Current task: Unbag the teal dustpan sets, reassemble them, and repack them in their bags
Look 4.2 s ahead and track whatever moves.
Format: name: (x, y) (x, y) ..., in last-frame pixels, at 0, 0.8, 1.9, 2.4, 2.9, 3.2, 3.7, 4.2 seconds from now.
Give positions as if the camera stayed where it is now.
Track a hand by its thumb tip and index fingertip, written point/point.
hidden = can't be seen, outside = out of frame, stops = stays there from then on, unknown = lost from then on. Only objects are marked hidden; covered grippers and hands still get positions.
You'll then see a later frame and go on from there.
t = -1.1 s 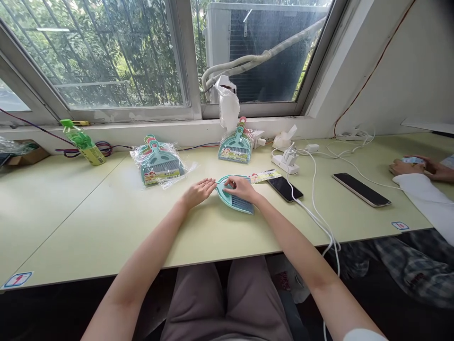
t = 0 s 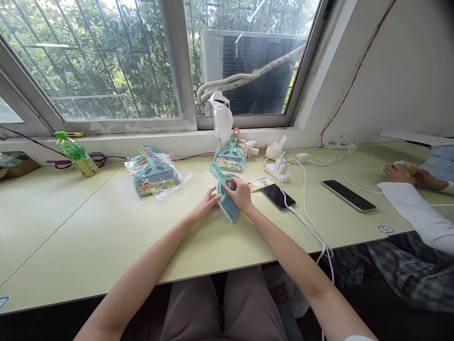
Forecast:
teal dustpan with brush: (227, 194) (205, 184) (207, 183) (213, 184) (213, 182) (212, 186) (213, 189) (215, 190)
yellow printed label card: (258, 184) (252, 182) (215, 182) (219, 192) (219, 189) (218, 191) stops
left hand: (219, 193)/(220, 185) (199, 184)/(194, 180) (211, 191)/(205, 183) (211, 196)/(207, 182) (207, 193)/(204, 181) (186, 179)/(193, 180) (176, 190)/(169, 180) (191, 189)/(190, 185)
right hand: (223, 185)/(225, 185) (241, 190)/(236, 186) (213, 192)/(208, 194) unknown

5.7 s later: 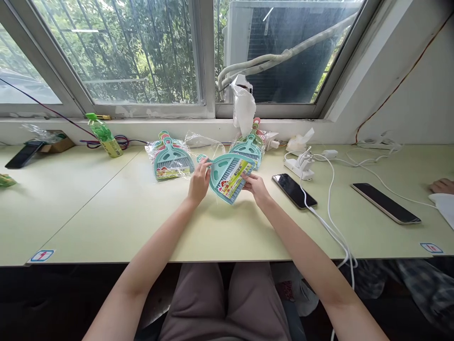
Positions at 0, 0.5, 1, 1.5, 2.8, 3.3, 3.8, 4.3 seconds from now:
teal dustpan with brush: (228, 176) (230, 176) (230, 173) (224, 180) (228, 168) (231, 170) (229, 171) (232, 161)
clear plastic bag: (204, 152) (208, 152) (205, 164) (212, 166) (220, 158) (224, 166) (220, 167) (223, 162)
left hand: (208, 170)/(213, 165) (213, 173)/(219, 164) (192, 162)/(185, 160) (192, 162)/(192, 158) (228, 181)/(225, 173) (229, 186)/(227, 173) (226, 179)/(227, 176) (230, 179)/(228, 174)
right hand: (240, 174)/(238, 175) (241, 173)/(239, 174) (243, 172)/(241, 172) (238, 175)/(236, 175) (240, 176)/(240, 175) (250, 168)/(246, 174) (240, 178)/(240, 175) (242, 175)/(241, 172)

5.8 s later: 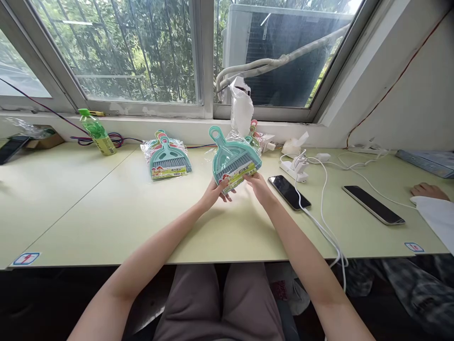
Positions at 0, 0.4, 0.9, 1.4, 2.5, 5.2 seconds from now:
teal dustpan with brush: (233, 161) (232, 162) (232, 162) (226, 161) (217, 178) (227, 167)
yellow printed label card: (237, 174) (237, 174) (236, 173) (229, 173) (217, 183) (227, 179)
clear plastic bag: (233, 162) (232, 163) (232, 163) (226, 163) (217, 180) (227, 168)
left hand: (230, 179)/(232, 178) (229, 178)/(230, 179) (233, 183)/(231, 177) (220, 178)/(222, 176) (207, 172)/(213, 174) (218, 176)/(214, 175)
right hand: (242, 175)/(241, 171) (241, 174)/(240, 171) (239, 178)/(240, 173) (254, 167)/(248, 172) (238, 182)/(231, 176) unknown

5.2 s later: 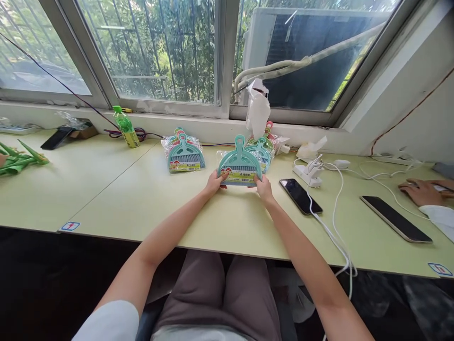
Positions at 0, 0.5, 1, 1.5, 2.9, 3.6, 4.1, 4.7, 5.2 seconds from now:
teal dustpan with brush: (239, 165) (227, 165) (203, 158) (188, 154) hidden (182, 155) stops
yellow printed label card: (238, 176) (225, 175) (202, 168) (189, 163) hidden (184, 164) stops
clear plastic bag: (238, 166) (226, 165) (203, 158) (188, 154) hidden (182, 155) stops
left hand: (229, 172)/(226, 172) (217, 170)/(214, 168) (192, 165)/(187, 162) (178, 163)/(174, 162) unknown

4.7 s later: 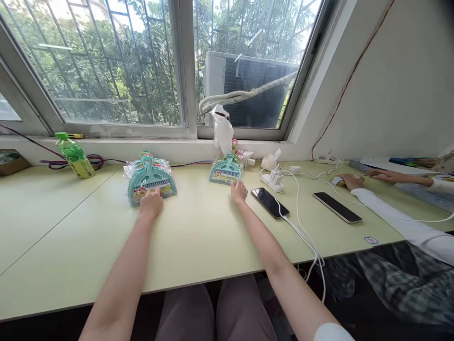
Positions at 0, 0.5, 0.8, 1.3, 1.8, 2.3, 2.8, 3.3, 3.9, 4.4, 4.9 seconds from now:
bagged teal dustpan set: (226, 170) (226, 170) (224, 174) (211, 181) (198, 206) (205, 202) stops
left hand: (161, 195)/(161, 193) (160, 195)/(161, 193) (160, 195)/(161, 193) (159, 194)/(160, 193) (164, 194)/(165, 194) (166, 193)/(168, 194) (163, 193)/(166, 194) (163, 193)/(166, 194) (161, 193)/(161, 183) (161, 193)/(162, 193) (157, 193)/(158, 192)
right hand: (235, 182)/(237, 179) (237, 180)/(242, 177) (238, 183)/(238, 182) (229, 184)/(228, 187) (218, 195)/(218, 199) (223, 192)/(222, 197) stops

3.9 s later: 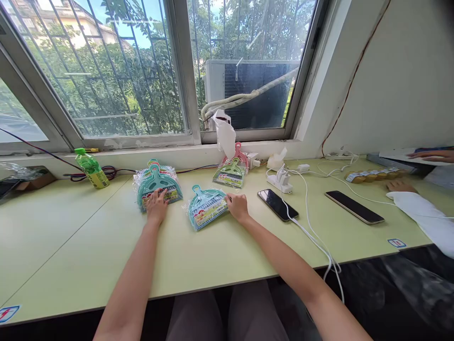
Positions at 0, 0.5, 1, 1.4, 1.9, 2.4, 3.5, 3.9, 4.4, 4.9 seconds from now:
teal dustpan with brush: (158, 189) (158, 189) (158, 189) (157, 187) (158, 188) (156, 187) (156, 176) (152, 176) (154, 180) (154, 183)
yellow printed label card: (160, 197) (160, 197) (160, 197) (159, 198) (159, 197) (158, 197) (157, 184) (154, 185) (156, 189) (157, 192)
clear plastic bag: (158, 189) (158, 189) (158, 189) (157, 187) (158, 188) (156, 187) (156, 176) (152, 176) (154, 180) (154, 183)
left hand: (167, 200)/(167, 190) (166, 200)/(168, 199) (164, 199)/(164, 199) (158, 198)/(157, 198) (165, 198)/(165, 199) (169, 201)/(168, 203) (165, 189)/(164, 193) (164, 188)/(161, 192) (165, 195)/(165, 198) (168, 194)/(165, 199)

